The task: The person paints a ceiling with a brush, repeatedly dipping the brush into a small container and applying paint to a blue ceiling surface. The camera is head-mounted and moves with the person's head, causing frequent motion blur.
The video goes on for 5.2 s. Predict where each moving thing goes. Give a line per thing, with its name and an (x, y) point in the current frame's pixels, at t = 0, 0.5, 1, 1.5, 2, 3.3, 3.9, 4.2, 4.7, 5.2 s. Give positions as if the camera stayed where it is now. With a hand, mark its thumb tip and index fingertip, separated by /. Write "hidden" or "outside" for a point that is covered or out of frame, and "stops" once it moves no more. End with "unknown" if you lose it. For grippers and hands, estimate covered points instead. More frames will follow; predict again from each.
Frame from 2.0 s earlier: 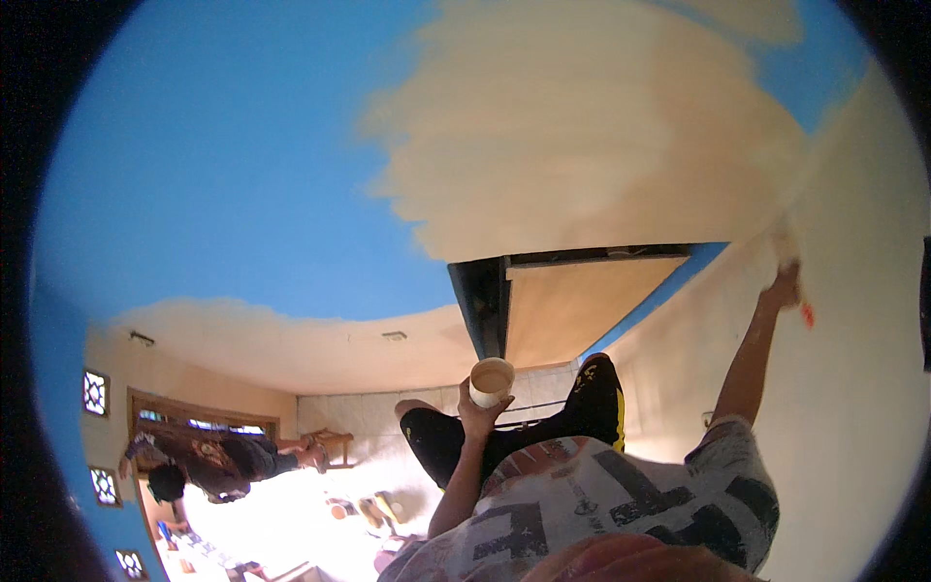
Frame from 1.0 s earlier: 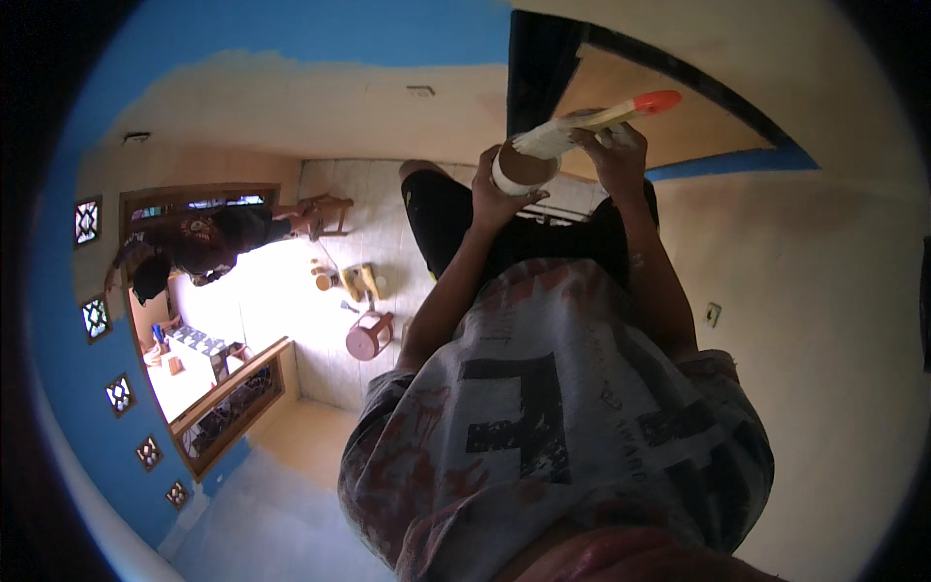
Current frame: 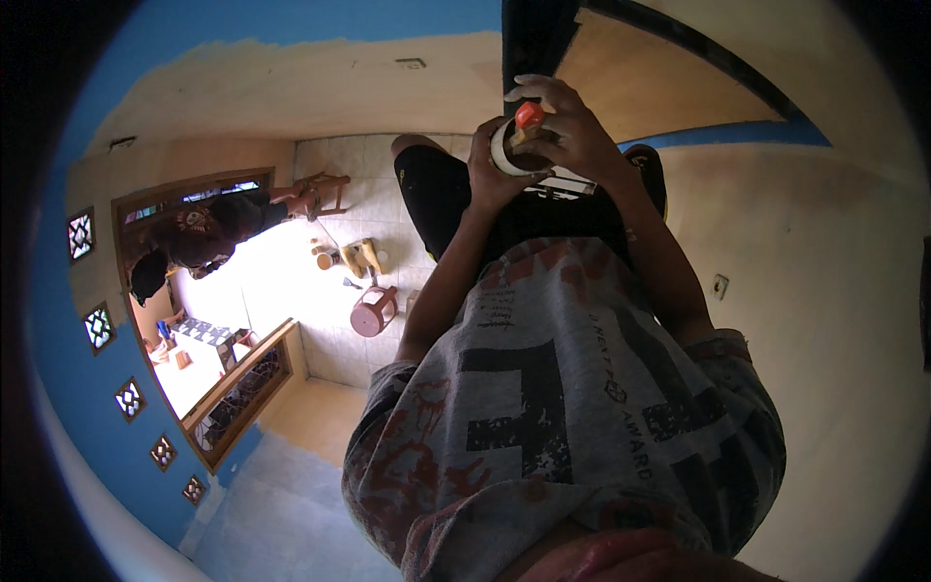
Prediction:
paintbrush with orange-tipped handle: (524, 132) (605, 115) (603, 153) (598, 155) (621, 157) (623, 146) (611, 152) (665, 116) hidden hidden
small white paint cup: (521, 150) (520, 143) (515, 147) (514, 145) (517, 146) (533, 132) (524, 142) (521, 133) stops
left hand: (550, 170)/(502, 120) (550, 167)/(503, 120) (544, 166)/(502, 125) (544, 166)/(505, 122) (543, 169)/(507, 126) (559, 159)/(515, 114) (551, 164)/(504, 120) (543, 159)/(505, 120) stops
right hand: (524, 143)/(517, 110) (584, 110)/(587, 105) (580, 141)/(589, 135) (581, 144)/(589, 137) (603, 139)/(605, 143) (607, 137)/(610, 136) (591, 144)/(592, 138) (645, 105)/(654, 102) unknown

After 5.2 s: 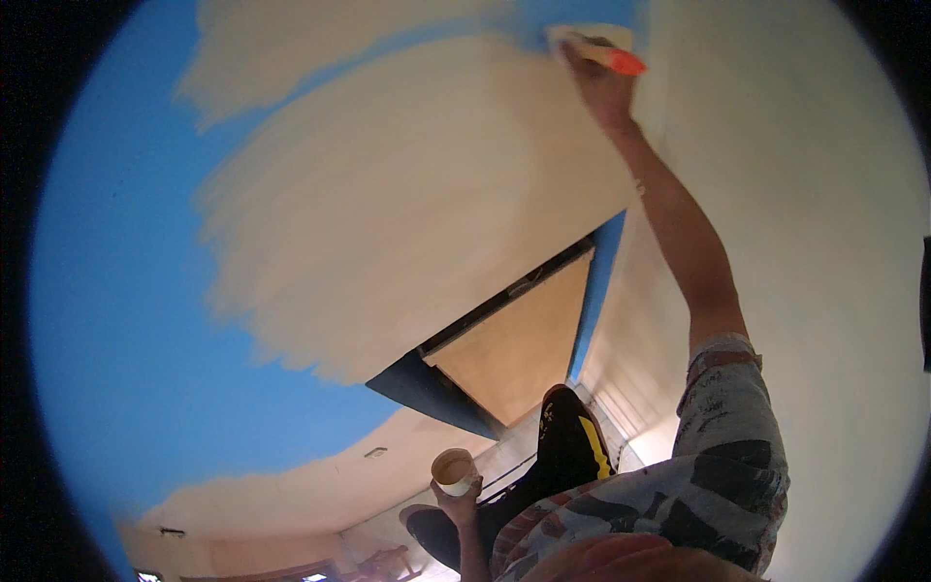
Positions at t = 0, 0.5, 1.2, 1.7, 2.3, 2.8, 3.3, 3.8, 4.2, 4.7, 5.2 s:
paintbrush with orange-tipped handle: (594, 51) (681, 63) (561, 47) (662, 43) (701, 48) (537, 24) (623, 45) (700, 85) (578, 81) (676, 76) (549, 74)
right hand: (562, 49)/(571, 47) (668, 49)/(669, 53) (523, 41)/(530, 41) (643, 36)/(651, 42) (681, 34)/(688, 44) (514, 18)/(523, 14) (597, 34)/(605, 35) (682, 68)/(686, 78) (547, 71)/(561, 64) (649, 65)/(656, 72) (516, 61)/(527, 56)

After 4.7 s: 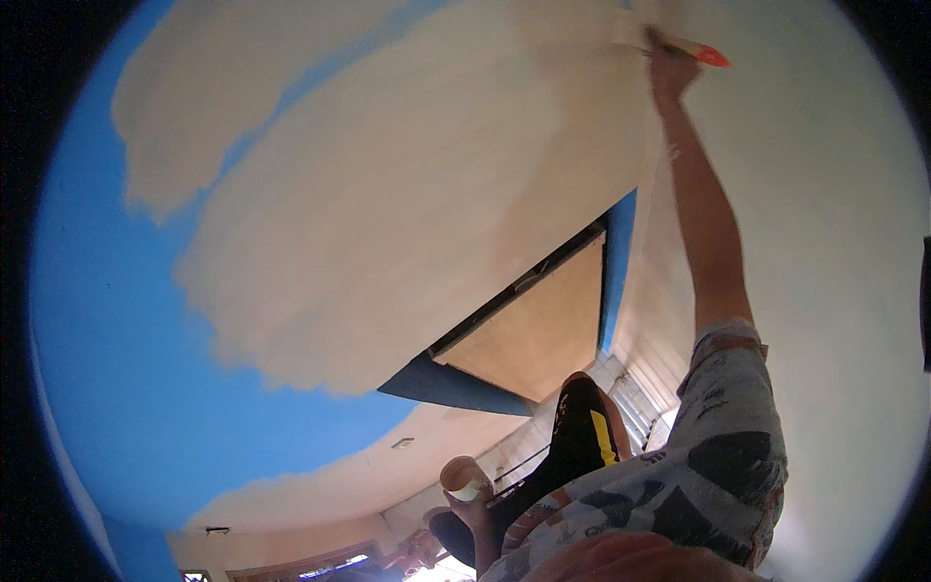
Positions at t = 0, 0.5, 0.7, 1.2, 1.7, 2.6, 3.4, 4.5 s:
paintbrush with orange-tipped handle: (666, 42) (491, 75) (467, 77) (670, 29) (681, 23) (678, 27) (502, 78) outside
small white paint cup: (461, 479) (456, 481) (450, 482) (453, 484) (450, 487) (453, 481) (454, 483) (448, 493)
right hand: (631, 33)/(642, 40) (444, 71)/(462, 59) (427, 85)/(442, 73) (648, 9)/(657, 9) (661, 6)/(669, 9) (656, 20)/(672, 23) (468, 76)/(479, 66) outside

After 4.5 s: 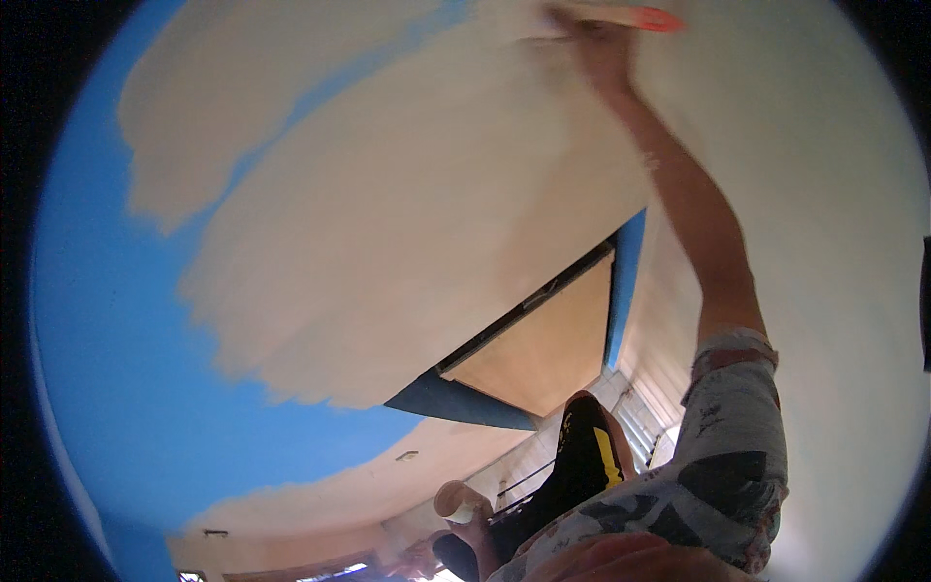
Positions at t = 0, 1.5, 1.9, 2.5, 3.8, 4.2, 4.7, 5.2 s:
paintbrush with orange-tipped handle: (594, 16) (702, 341) (610, 376) (487, 446) (480, 479) (509, 472) stops
small white paint cup: (454, 502) (464, 486) (472, 487) (489, 478) (483, 487) (490, 475) (485, 473) (481, 476)
left hand: (479, 505)/(449, 501) (487, 491)/(458, 484) (494, 493)/(460, 484) (516, 486)/(470, 473) (509, 490)/(465, 480) (515, 482)/(470, 470) (511, 479)/(465, 471) (506, 481)/(461, 474)
right hand: (560, 15)/(571, 15) (698, 322)/(693, 320) (601, 384)/(601, 374) (478, 460)/(478, 446) (482, 490)/(479, 473) (494, 474)/(499, 466) stops

